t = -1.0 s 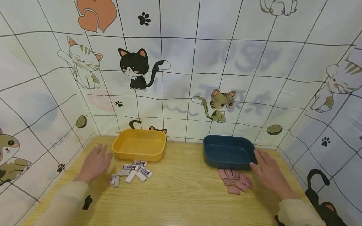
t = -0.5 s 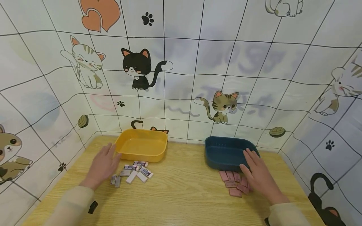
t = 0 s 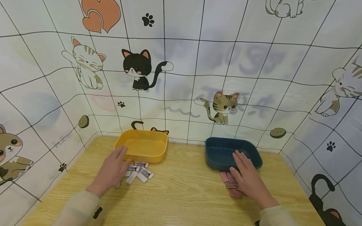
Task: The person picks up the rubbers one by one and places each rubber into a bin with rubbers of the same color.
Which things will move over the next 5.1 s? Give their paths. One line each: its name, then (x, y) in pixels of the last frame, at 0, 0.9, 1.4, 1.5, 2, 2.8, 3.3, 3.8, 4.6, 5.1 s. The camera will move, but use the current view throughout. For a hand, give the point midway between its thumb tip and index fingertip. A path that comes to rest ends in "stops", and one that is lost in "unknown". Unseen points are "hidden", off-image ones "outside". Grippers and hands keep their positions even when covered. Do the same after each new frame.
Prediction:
white rubber with purple label: (146, 173) (146, 173) (146, 173) (146, 173) (146, 173) (150, 174) (149, 174) (148, 172) (149, 158) (154, 150)
left hand: (130, 154) (145, 165) (149, 171) (149, 172) (150, 174) (151, 174) (150, 173) (150, 172) (151, 157) (156, 150)
right hand: (234, 161) (218, 167) (207, 171) (205, 172) (200, 175) (194, 178) (190, 178) (189, 178) (184, 177) (182, 175)

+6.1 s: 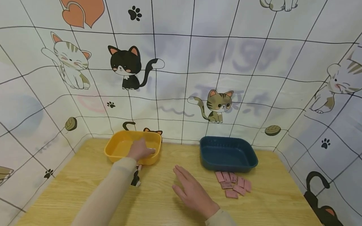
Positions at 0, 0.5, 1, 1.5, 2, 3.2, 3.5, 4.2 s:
white rubber with purple label: (151, 149) (148, 157) stops
left hand: (152, 149) (149, 152) (148, 148) (152, 154) (158, 159) (176, 175) (181, 179) (184, 182)
right hand: (176, 177) (175, 177) (178, 175) (184, 174) (191, 172) (220, 181) (222, 184) (220, 185)

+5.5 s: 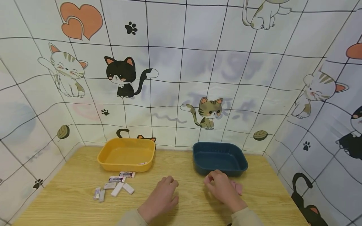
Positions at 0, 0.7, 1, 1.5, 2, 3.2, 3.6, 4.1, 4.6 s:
pink rubber: (207, 180) (209, 165) (208, 164) (204, 163) (203, 164) hidden hidden hidden (206, 167)
left hand: (180, 192) (183, 191) (185, 192) (186, 192) (183, 191) (172, 188) (163, 185) (146, 186) (137, 188)
right hand: (210, 182) (210, 168) (210, 166) (206, 165) (206, 165) (204, 170) (201, 174) (198, 177) (191, 182)

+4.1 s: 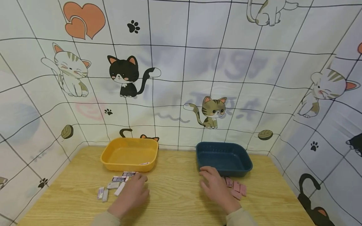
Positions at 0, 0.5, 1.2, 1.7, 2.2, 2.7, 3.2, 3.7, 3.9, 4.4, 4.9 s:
plain white rubber: hidden hidden (135, 190) (136, 190) (137, 186) (140, 174) (146, 165) (147, 159) (147, 157) (147, 156) (150, 159)
left hand: (149, 186) (140, 188) (137, 190) (137, 191) (140, 184) (142, 174) (148, 166) (149, 160) (150, 159) stops
right hand: (201, 178) (195, 182) (189, 188) (187, 189) (183, 191) (181, 191) (178, 190) stops

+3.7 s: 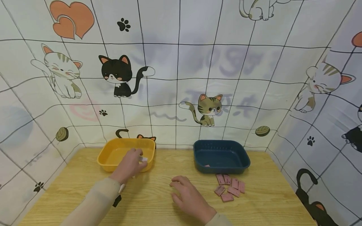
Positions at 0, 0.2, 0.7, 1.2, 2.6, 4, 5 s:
left hand: (145, 160) (146, 159) (146, 157) (146, 156) (154, 164) (172, 180) (181, 188)
right hand: (173, 190) (174, 190) (172, 188) (173, 188) (188, 182) (213, 185) (220, 193)

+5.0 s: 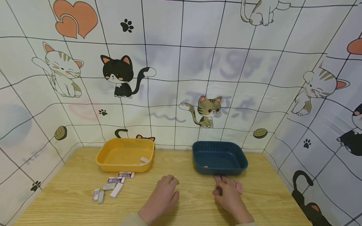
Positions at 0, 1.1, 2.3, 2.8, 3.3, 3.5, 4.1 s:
pink rubber: (217, 191) (217, 189) (214, 163) (214, 161) (214, 163) (215, 163) hidden
left hand: (180, 188) (182, 188) (186, 186) (189, 187) (188, 188) (188, 188) (184, 187)
right hand: (218, 194) (215, 188) (215, 165) (217, 163) (217, 163) (218, 163) (211, 163)

